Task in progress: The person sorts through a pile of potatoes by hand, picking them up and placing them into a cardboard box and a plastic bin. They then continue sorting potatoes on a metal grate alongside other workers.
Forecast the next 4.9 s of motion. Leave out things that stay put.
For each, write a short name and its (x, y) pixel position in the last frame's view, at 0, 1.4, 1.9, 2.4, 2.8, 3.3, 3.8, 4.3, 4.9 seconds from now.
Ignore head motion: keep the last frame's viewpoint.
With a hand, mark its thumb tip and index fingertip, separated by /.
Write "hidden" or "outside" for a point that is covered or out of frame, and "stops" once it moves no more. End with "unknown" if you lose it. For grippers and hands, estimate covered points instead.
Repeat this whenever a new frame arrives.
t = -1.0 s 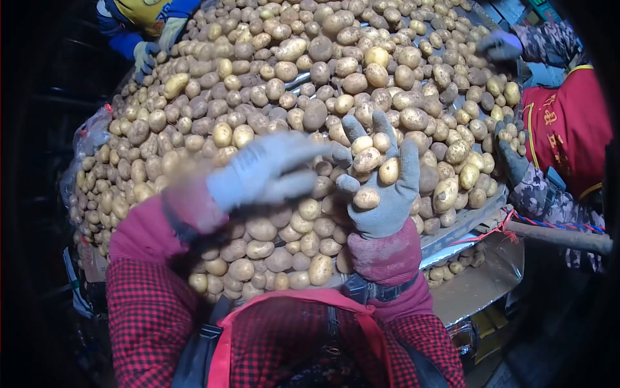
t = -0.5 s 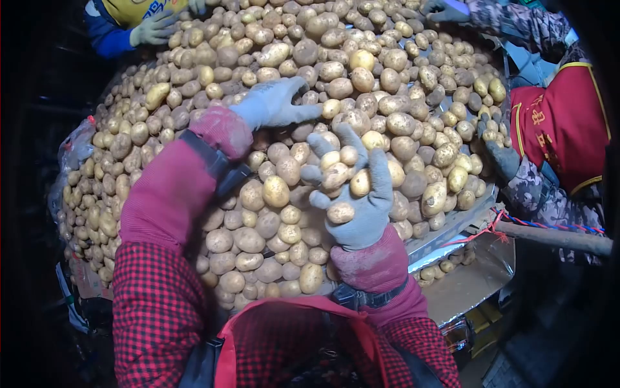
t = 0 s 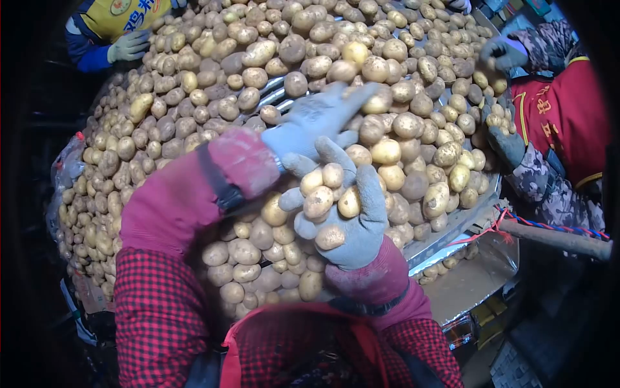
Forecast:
handful of small potatoes: (327, 197) (321, 197) (319, 203) (311, 202) (318, 207) (324, 211) (325, 210) (331, 206) (326, 205)
left hand: (356, 135)/(372, 86) (336, 119)/(337, 97) (278, 63)/(272, 29) (333, 126)/(342, 90) (252, 79)/(244, 61) (269, 100)/(261, 92) (313, 189)/(317, 158) (258, 126)/(269, 95) (268, 44)/(268, 34)
right hand: (355, 176)/(317, 144) (312, 208)/(307, 145) (330, 200)/(302, 149) (324, 197)/(299, 150) (321, 193)/(300, 152) (340, 185)/(301, 149) (354, 172)/(308, 148) (373, 163)/(312, 142) (361, 164)/(304, 148)

